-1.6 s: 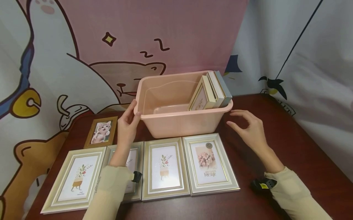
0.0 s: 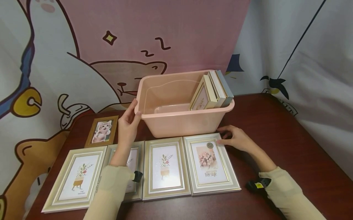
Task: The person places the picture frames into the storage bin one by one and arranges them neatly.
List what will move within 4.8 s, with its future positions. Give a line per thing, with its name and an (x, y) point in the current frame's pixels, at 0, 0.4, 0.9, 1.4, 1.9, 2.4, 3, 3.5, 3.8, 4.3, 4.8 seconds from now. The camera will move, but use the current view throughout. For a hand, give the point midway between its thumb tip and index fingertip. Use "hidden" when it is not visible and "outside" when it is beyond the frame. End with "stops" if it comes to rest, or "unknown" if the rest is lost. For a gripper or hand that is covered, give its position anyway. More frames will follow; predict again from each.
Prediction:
white picture frame with pink bouquet print: (210, 163) (210, 162) (211, 162) (213, 160) (218, 145) (212, 99) (204, 67) (204, 66) (199, 75) (196, 87) (199, 93)
right hand: (222, 136) (222, 138) (225, 136) (232, 131) (249, 114) (260, 72) (249, 55) (244, 56) (232, 65) (217, 82) (214, 90)

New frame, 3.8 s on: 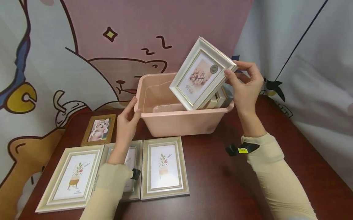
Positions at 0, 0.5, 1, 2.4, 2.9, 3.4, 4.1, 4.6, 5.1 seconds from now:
white picture frame with pink bouquet print: (201, 75) (198, 87) (200, 93) (197, 96) stops
right hand: (234, 66) (219, 82) (215, 91) (214, 103) (211, 111) (202, 122) (194, 127) (193, 127) (182, 139)

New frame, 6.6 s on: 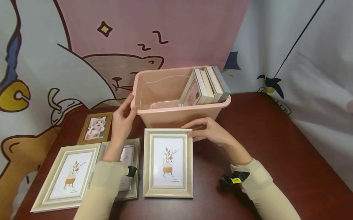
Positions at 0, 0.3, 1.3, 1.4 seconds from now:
beige picture frame with plant print: (168, 163) (174, 152) (187, 70) hidden
right hand: (189, 132) (198, 122) (241, 46) unknown

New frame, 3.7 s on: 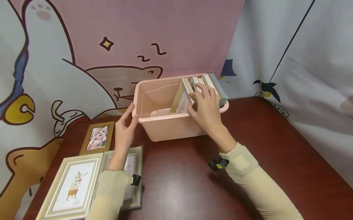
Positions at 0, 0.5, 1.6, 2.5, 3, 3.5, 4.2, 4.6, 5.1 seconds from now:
gray-blue picture frame: (126, 176) (126, 176) (126, 176) (126, 176) (117, 179) (113, 180) (98, 142) (77, 112) (86, 73)
left hand: (139, 109) (139, 109) (133, 142) (142, 160) (140, 163) (137, 161) (109, 144) (96, 128) (112, 97)
right hand: (194, 99) (194, 101) (222, 100) stops

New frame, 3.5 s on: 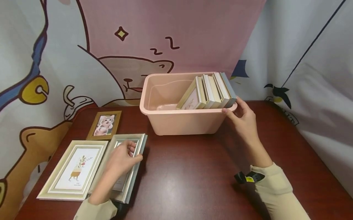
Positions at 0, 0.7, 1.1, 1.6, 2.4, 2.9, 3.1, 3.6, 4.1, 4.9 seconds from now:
gray-blue picture frame: (120, 167) (112, 130) (96, 99) (109, 60) (175, 78) (197, 89) stops
left hand: (141, 152) (117, 133) (107, 116) (125, 88) (184, 92) (197, 102) (199, 99) (197, 98) (197, 97) (202, 87)

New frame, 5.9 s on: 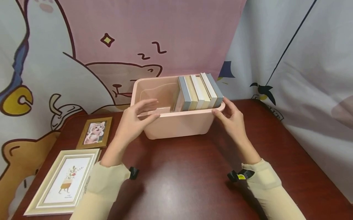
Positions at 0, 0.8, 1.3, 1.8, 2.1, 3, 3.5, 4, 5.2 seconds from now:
cream picture frame with plant print: (66, 182) (66, 182) (66, 182) (66, 182) (67, 179) (71, 169) (93, 142) (99, 108) (163, 83)
left hand: (162, 108) (103, 141) (95, 155) (97, 162) (96, 162) (88, 164) (90, 158) (94, 129) (168, 94)

